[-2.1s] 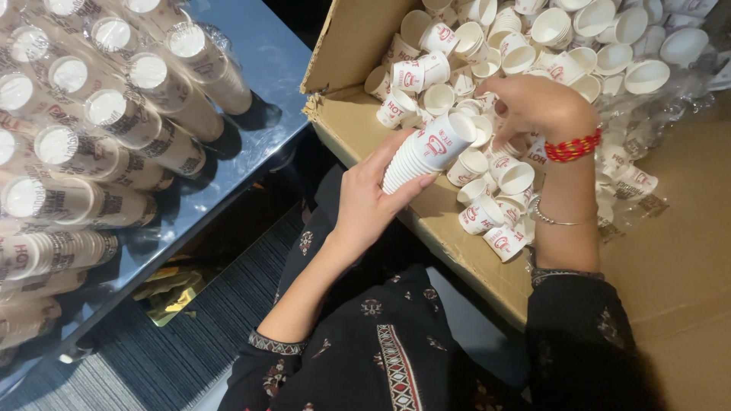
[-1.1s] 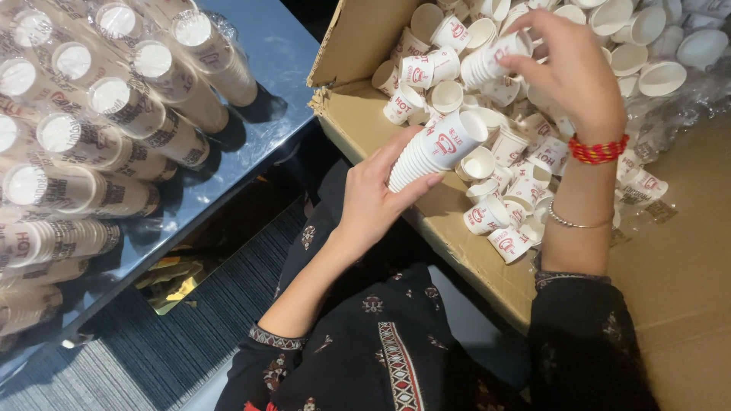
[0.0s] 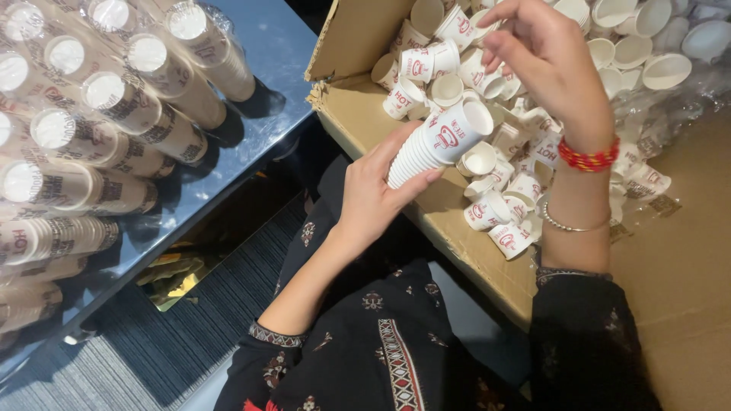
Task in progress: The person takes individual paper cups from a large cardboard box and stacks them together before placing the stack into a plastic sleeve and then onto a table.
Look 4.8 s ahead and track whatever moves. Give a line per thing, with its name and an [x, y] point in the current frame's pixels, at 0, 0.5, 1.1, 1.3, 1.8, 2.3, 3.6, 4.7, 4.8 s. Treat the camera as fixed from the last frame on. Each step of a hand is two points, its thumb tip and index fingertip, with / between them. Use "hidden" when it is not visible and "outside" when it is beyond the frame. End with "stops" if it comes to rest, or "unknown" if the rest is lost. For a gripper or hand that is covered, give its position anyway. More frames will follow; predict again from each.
tall stack of paper cups: [439, 144] [438, 146] [438, 147] [427, 151] [434, 146] [435, 147] [436, 141] [233, 108] [235, 111]
white paper cup with red print: hidden [504, 31] [532, 58] [473, 111] [476, 120] [464, 129] hidden hidden hidden
white paper cup with red print: hidden hidden hidden hidden hidden [486, 115] [466, 121] hidden hidden
short stack of paper cups: hidden hidden hidden hidden hidden hidden [494, 40] [204, 87] [201, 80]
left hand: [440, 174]/[421, 126] [439, 175]/[421, 126] [440, 176]/[421, 127] [440, 175]/[422, 127] [439, 176]/[421, 128] [441, 176]/[423, 126] [437, 171]/[418, 123] [265, 122]/[228, 111] [265, 125]/[226, 113]
right hand: [491, 53]/[486, 29] [519, 27]/[547, 14] [569, 21]/[572, 22] [499, 93]/[482, 83] [491, 79]/[497, 56] [504, 133]/[491, 88] [515, 63]/outside [236, 112]/[192, 63] [227, 110]/[203, 62]

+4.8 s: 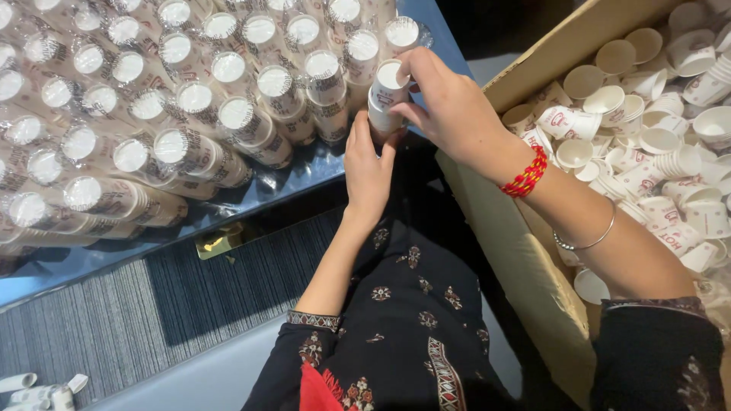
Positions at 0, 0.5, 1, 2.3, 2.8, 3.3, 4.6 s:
tall stack of paper cups: [385, 114] [394, 118] [393, 119] [414, 110] stops
short stack of paper cups: [391, 82] [400, 94] [401, 90] hidden hidden hidden hidden
clear plastic sleeve: hidden hidden hidden hidden outside [697, 169] [493, 198]
left hand: [398, 134]/[371, 112] [405, 123]/[383, 85] [411, 120]/[382, 84] [463, 270]/[486, 270] [494, 320]/[527, 312] [452, 247]/[463, 210] [414, 132]/[403, 121]
right hand: [394, 112]/[404, 70] [399, 108]/[395, 64] [405, 100]/[393, 59] unknown

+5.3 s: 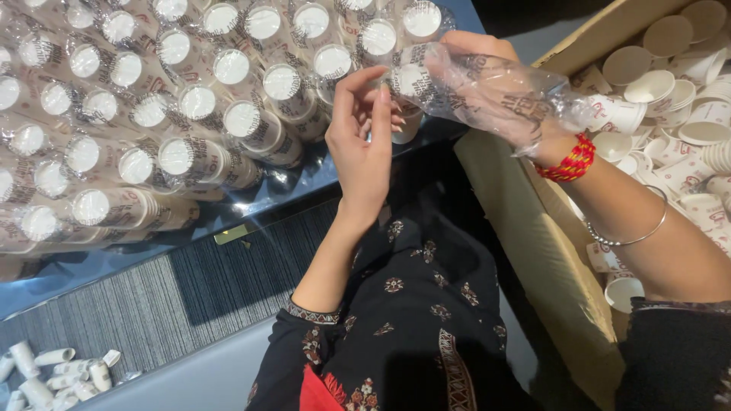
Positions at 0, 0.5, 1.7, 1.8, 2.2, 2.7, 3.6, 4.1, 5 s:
tall stack of paper cups: [408, 100] [408, 100] [408, 100] [408, 100] [408, 100] [402, 103] [399, 114] [423, 159] [475, 232]
clear plastic sleeve: [485, 94] [434, 232] [390, 95] [391, 98] [393, 54] [403, 64] [406, 89] [444, 184] [481, 225]
left hand: [388, 95]/[384, 74] [393, 137]/[363, 91] [380, 97]/[382, 78] [386, 98]/[381, 79] [377, 99]/[376, 81] [378, 116]/[377, 90] [390, 158]/[376, 122] [381, 159]/[384, 106] [465, 261]/[498, 200]
right hand: [429, 65]/[430, 65] [439, 113]/[433, 122] [423, 49]/[425, 63] [420, 49]/[424, 63] [419, 57]/[416, 69] [424, 82]/[419, 79] [429, 130]/[421, 116] [420, 125]/[403, 113] [477, 267]/[481, 235]

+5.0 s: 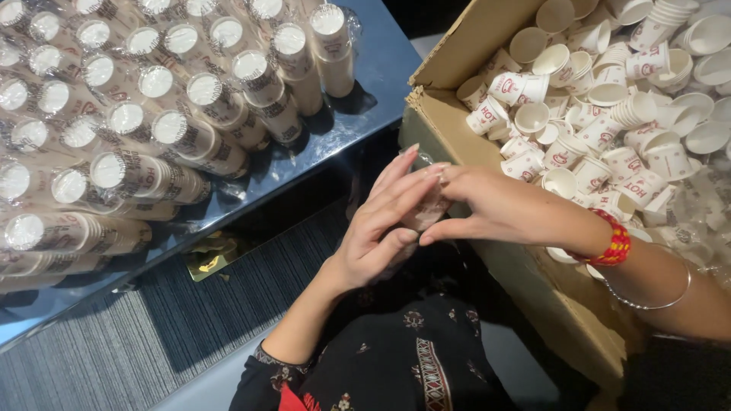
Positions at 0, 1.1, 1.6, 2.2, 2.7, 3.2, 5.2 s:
tall stack of paper cups: [420, 211] [384, 203] [384, 226] [398, 245] [368, 286] [349, 264] hidden
clear plastic sleeve: [423, 203] [387, 189] [388, 223] [402, 246] [379, 284] [357, 262] hidden
left hand: [407, 236]/[430, 177] [421, 222]/[391, 163] [419, 232]/[395, 203] [423, 262]/[392, 181] [322, 317]/[380, 220] [385, 250]/[348, 228] [451, 217]/[442, 193]
right hand: [429, 243]/[431, 215] [420, 240]/[405, 223] [417, 255]/[385, 236] [433, 261]/[410, 247] [392, 227]/[373, 227] [385, 237]/[369, 227] unknown

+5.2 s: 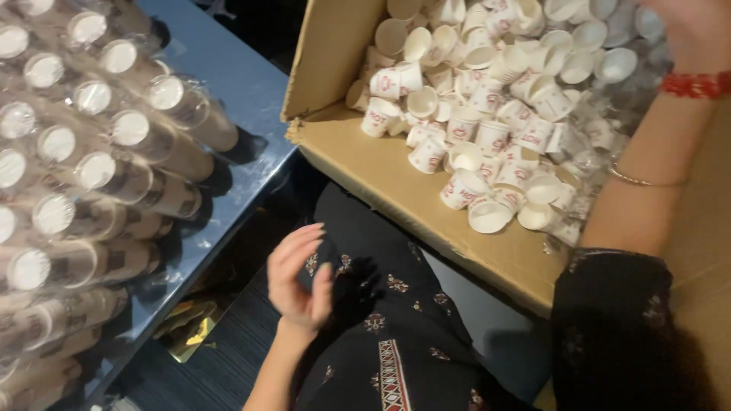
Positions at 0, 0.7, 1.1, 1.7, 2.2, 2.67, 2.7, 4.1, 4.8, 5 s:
crumpled clear plastic sleeves: [605, 143] [605, 143] [605, 143] [601, 179] [497, 142] [556, 160] [556, 160] [556, 160] [652, 159] [644, 220]
left hand: [326, 268]/[309, 246] [417, 271]/[423, 225] [410, 272]/[415, 230] [412, 271]/[419, 229] [409, 269]/[417, 227] [407, 270]/[416, 222] [407, 272]/[417, 224] [410, 269]/[422, 225] [395, 266]/[413, 221] [395, 268]/[413, 223]

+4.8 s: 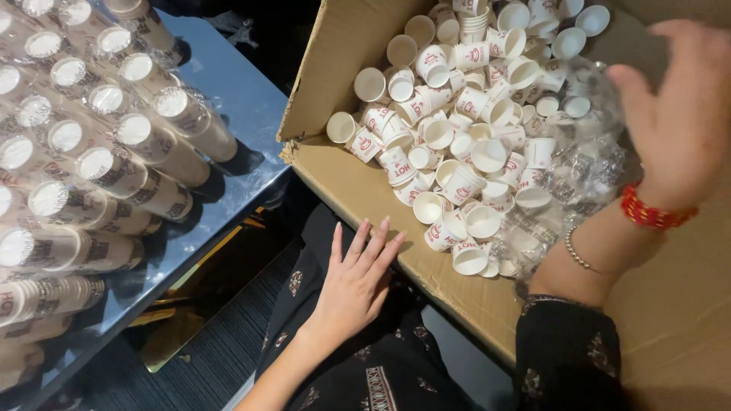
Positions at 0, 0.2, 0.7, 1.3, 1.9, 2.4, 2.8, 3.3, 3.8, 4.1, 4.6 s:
crumpled clear plastic sleeves: [583, 160] [570, 206] stops
white paper cup with red print: hidden hidden hidden [398, 137] [387, 178] [369, 179] [382, 182] [374, 180] [383, 182] stops
white paper cup with red print: hidden hidden hidden hidden hidden [431, 143] [390, 146] [393, 168] [399, 177] stops
white paper cup with red print: hidden hidden hidden hidden hidden hidden hidden hidden hidden [488, 124] [435, 131]
left hand: [387, 281]/[401, 236] [387, 281]/[401, 237] [393, 221]/[392, 214] [398, 219]/[366, 180] [356, 189]/[370, 189] [355, 195]/[366, 180] [372, 199]/[377, 179] [362, 192]/[364, 172] [366, 194]/[373, 179] stops
right hand: [618, 97]/[649, 56] [481, 154]/[486, 115] [390, 186]/[383, 160] [400, 153]/[398, 110] [417, 184]/[402, 142] [431, 144]/[426, 118] [407, 143]/[424, 143] [400, 185]/[384, 148] [408, 185]/[400, 139] [481, 139]/[480, 100] [418, 155]/[428, 107]

